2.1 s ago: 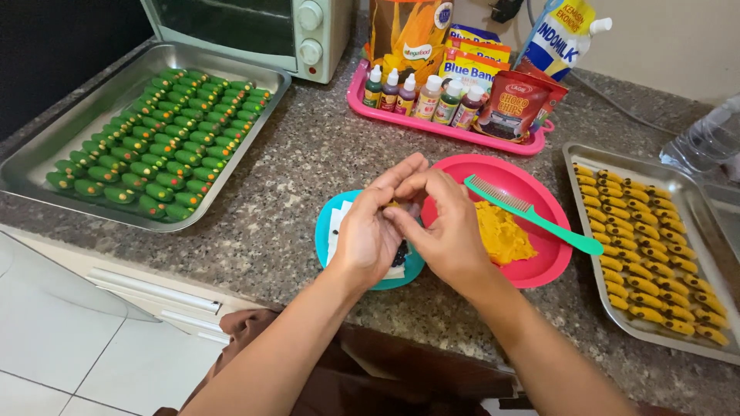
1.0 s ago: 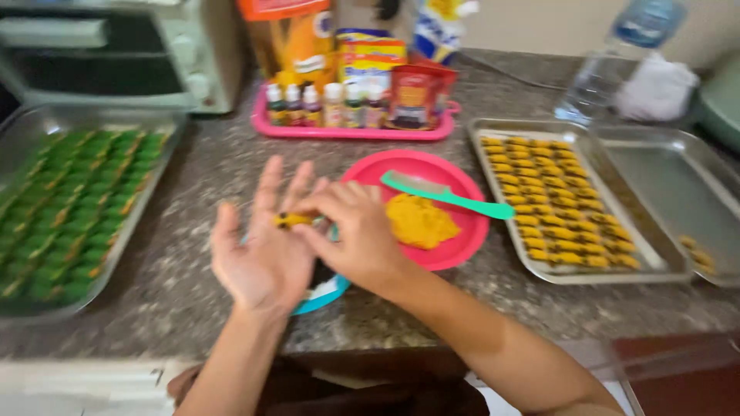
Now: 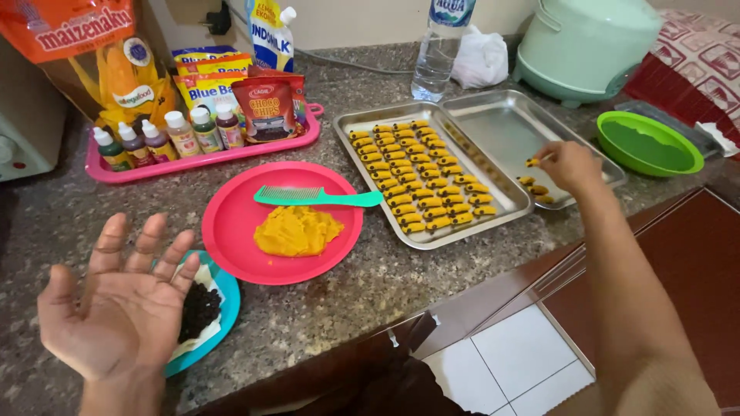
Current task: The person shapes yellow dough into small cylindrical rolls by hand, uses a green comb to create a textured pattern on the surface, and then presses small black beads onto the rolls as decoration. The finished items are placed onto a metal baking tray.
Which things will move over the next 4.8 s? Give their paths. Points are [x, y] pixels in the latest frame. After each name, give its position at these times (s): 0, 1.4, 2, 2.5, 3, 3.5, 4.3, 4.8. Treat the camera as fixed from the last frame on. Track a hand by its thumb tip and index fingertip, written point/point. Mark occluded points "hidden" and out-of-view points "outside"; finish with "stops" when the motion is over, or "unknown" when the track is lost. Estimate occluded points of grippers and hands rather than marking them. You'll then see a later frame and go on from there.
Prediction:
small yellow dough roll: [534, 162] [511, 173] stops
left hand: [62, 267]/[123, 221] [64, 262]/[129, 216] [74, 263]/[143, 214] [86, 254]/[150, 209] [100, 251]/[166, 205] [141, 248]/[192, 207] [117, 252]/[178, 211] [128, 251]/[185, 211]
right hand: [542, 162]/[536, 162] [305, 246]/[300, 227] [290, 247]/[296, 233] [285, 246]/[287, 239] [286, 244]/[274, 241] [292, 249]/[288, 235] [305, 249]/[304, 247] [299, 225]/[285, 218]

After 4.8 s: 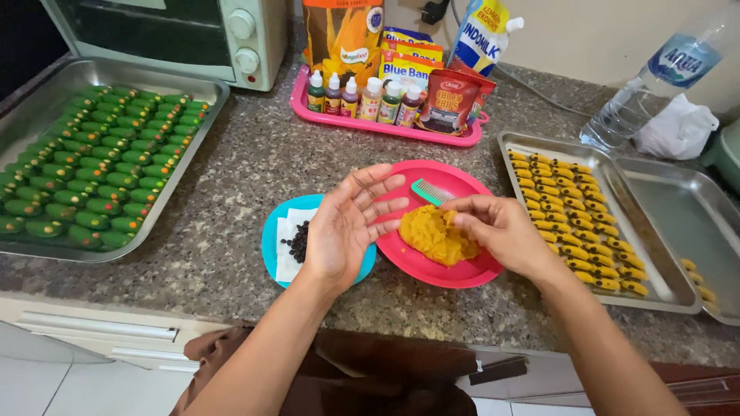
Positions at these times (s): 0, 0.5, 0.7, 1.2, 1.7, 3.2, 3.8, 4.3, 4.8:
small yellow dough roll: hidden hidden hidden hidden [451, 214] [374, 236] hidden hidden outside
left hand: [346, 184]/[387, 169] [345, 184]/[388, 168] [347, 184]/[387, 168] [347, 185]/[387, 170] [357, 189]/[392, 174] [350, 189]/[407, 177] [352, 221]/[412, 186] [380, 266]/[447, 249] [384, 341]/[455, 311]
right hand: [454, 220]/[443, 209] [437, 237]/[436, 229] [435, 227]/[433, 224] [440, 233]/[443, 225] [446, 223]/[434, 205] [371, 247]/[374, 229] [394, 324]/[328, 193] outside/[339, 302] [383, 398]/[341, 328]

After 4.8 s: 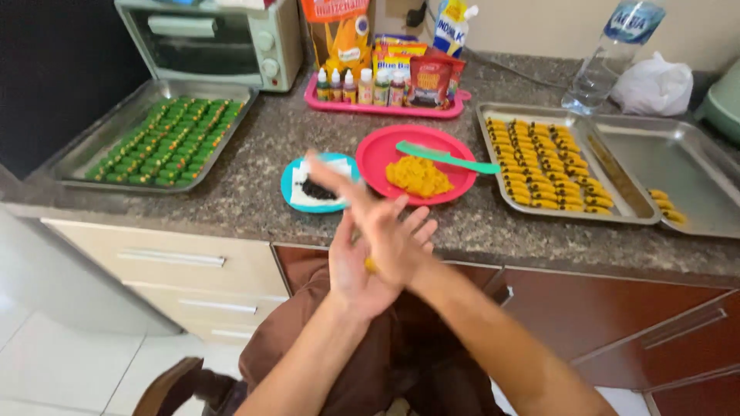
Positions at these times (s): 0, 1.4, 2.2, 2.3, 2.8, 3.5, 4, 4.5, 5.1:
green comb: [447, 159] [447, 159] [447, 159] [447, 159] [447, 155] [399, 144] [370, 148] [370, 153] [391, 158]
small yellow dough roll: [371, 265] [338, 142] [351, 171] [377, 158] [458, 149] [412, 139] [364, 128] [367, 130] [371, 133]
left hand: [353, 210]/[406, 197] [312, 116]/[356, 105] [313, 131]/[358, 118] [315, 128]/[361, 116] [340, 115]/[360, 110] [338, 117]/[371, 113] [356, 135]/[373, 126] [363, 133]/[388, 137] [369, 138]/[381, 144]
right hand: [342, 222]/[316, 183] [321, 108]/[303, 70] [348, 171]/[345, 159] [368, 163]/[367, 153] [455, 147]/[466, 144] [407, 144]/[409, 135] [366, 134]/[363, 125] [346, 118]/[340, 94] [360, 95]/[359, 76]

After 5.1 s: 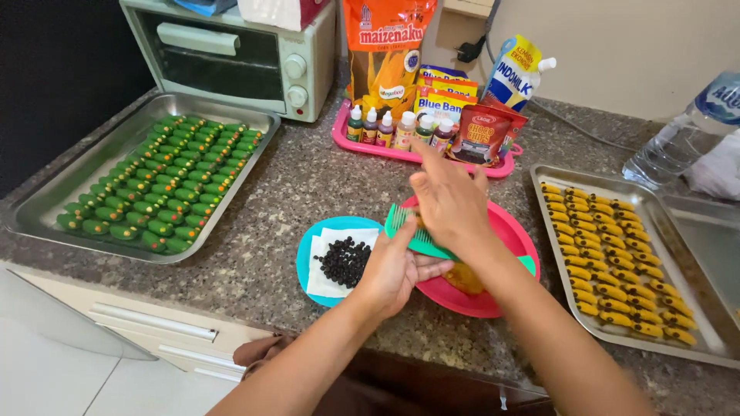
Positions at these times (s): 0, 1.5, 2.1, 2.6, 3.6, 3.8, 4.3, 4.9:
green comb: [437, 245] [502, 246] stops
small yellow dough roll: [419, 216] [368, 218] [319, 220] [333, 223] [324, 224] [328, 226] [327, 226] [354, 236]
left hand: [412, 215]/[424, 219] [336, 196]/[360, 172] [300, 194]/[321, 166] [321, 197]/[346, 169] [316, 200]/[335, 173] [320, 203]/[340, 176] [319, 203]/[341, 176] [349, 215]/[374, 190]
right hand: [413, 172]/[410, 141] [379, 223]/[369, 205] [371, 255]/[374, 255] [364, 251]/[372, 253] [359, 254]/[366, 255] [368, 250]/[371, 247] [370, 261]/[372, 255] [359, 230]/[354, 220]

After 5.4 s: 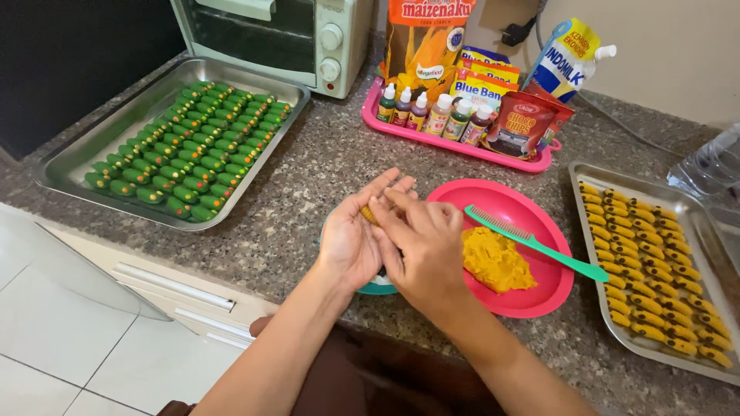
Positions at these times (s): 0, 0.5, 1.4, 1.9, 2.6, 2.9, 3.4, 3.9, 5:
small yellow dough roll: [370, 214] [350, 208] [344, 204] [346, 204] [390, 221] [403, 223] [418, 222] [652, 244] outside
left hand: [368, 195]/[393, 172] [335, 182]/[357, 151] [331, 181]/[351, 147] [331, 180]/[351, 147] [383, 203]/[398, 168] [386, 206]/[406, 169] [367, 193]/[388, 162] [358, 197]/[384, 158] [362, 198]/[398, 172]
right hand: [376, 228]/[368, 202] [400, 231]/[401, 224] [383, 253]/[387, 250] [387, 245]/[390, 241] [387, 231]/[389, 221] [383, 229]/[395, 209] [377, 229]/[389, 202] [530, 227]/[524, 219] outside

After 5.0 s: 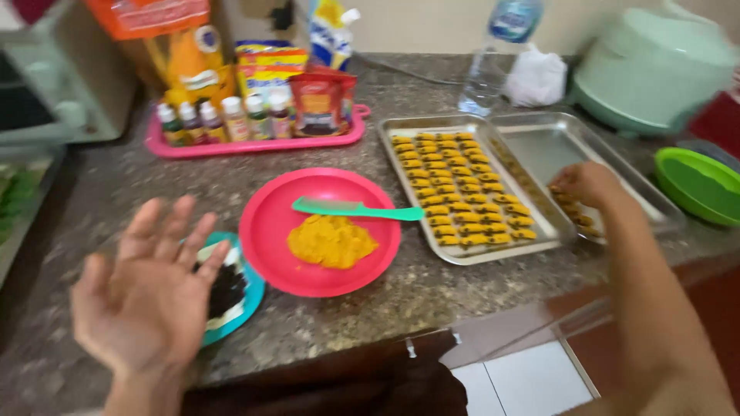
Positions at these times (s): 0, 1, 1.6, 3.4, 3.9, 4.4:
small yellow dough roll: [557, 188] [538, 198] stops
small yellow dough roll: hidden hidden [312, 211] hidden hidden [210, 266]
left hand: [99, 260]/[157, 207] [98, 248]/[163, 200] [213, 218]/[260, 190] [164, 269]/[223, 205] [110, 234]/[212, 186] [110, 245]/[204, 197]
right hand: [558, 187]/[553, 186] [334, 256]/[335, 245] [313, 212]/[308, 198] [179, 278]/[132, 157] [153, 292]/[112, 190] [199, 205]/[191, 184]

